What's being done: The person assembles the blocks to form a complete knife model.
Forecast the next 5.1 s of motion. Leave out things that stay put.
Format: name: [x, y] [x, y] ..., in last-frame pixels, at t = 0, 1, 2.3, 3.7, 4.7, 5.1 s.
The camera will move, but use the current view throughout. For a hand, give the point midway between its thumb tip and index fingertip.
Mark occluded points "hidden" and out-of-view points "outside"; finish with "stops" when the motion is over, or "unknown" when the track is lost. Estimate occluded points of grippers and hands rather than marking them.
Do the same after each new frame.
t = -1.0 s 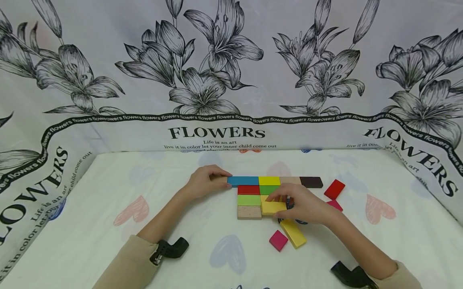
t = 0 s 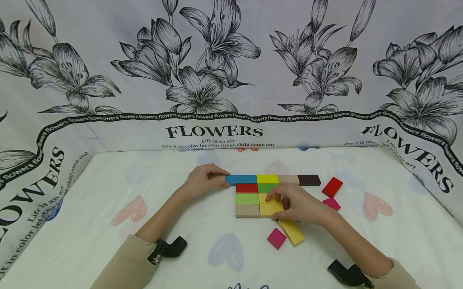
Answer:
yellow rectangular block: [292, 230] [292, 230] [296, 226] [294, 193] [293, 183] [291, 187]
right hand: [264, 211] [280, 223] [287, 231] [286, 195] [286, 185] [284, 189]

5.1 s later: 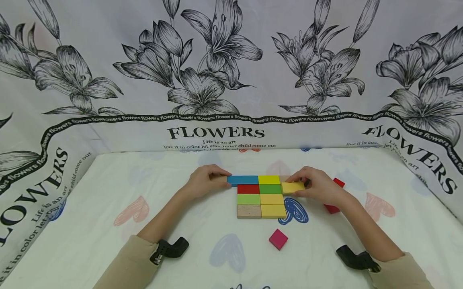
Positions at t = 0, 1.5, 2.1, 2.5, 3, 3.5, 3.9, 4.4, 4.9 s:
red rectangular block: [339, 183] [339, 183] [339, 183] [339, 183] [333, 187] [334, 185] [335, 185] [334, 181] [320, 184]
right hand: [286, 190] [294, 184] [317, 176] [329, 180] [330, 186] [329, 186] [329, 185] [327, 182] [315, 184]

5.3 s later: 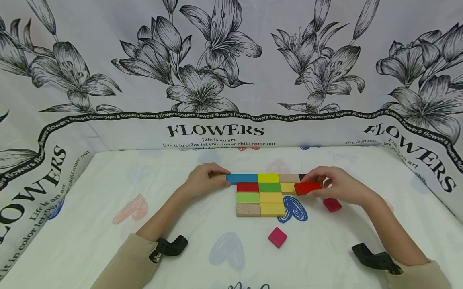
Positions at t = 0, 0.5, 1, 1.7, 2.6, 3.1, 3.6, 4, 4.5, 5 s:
red rectangular block: [307, 189] [299, 193] [295, 196] stops
right hand: [302, 189] [291, 194] [286, 198] [286, 199] [296, 194] [320, 196] [329, 203] [328, 206] [328, 205] [325, 200]

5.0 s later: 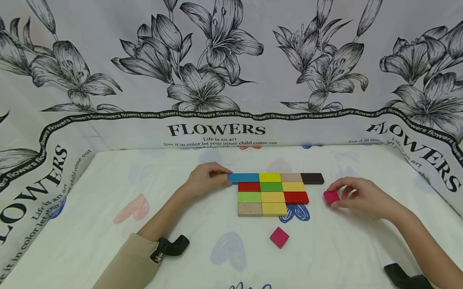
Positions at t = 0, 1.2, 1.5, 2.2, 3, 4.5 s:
magenta square block: [331, 197] [311, 183] [311, 183] [310, 186] stops
right hand: [327, 200] [308, 185] [307, 186] [304, 188] [305, 187] [269, 235]

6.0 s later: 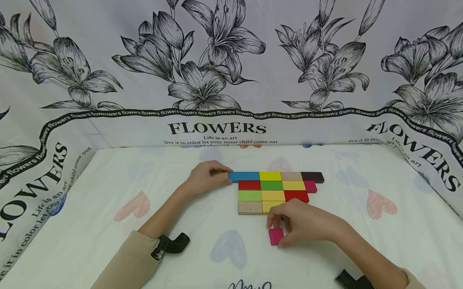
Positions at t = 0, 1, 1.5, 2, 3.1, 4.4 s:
magenta square block: [276, 236] [279, 229] [290, 211] [294, 207] stops
right hand: [268, 241] [272, 233] [284, 217] [287, 211] [285, 210] [316, 178]

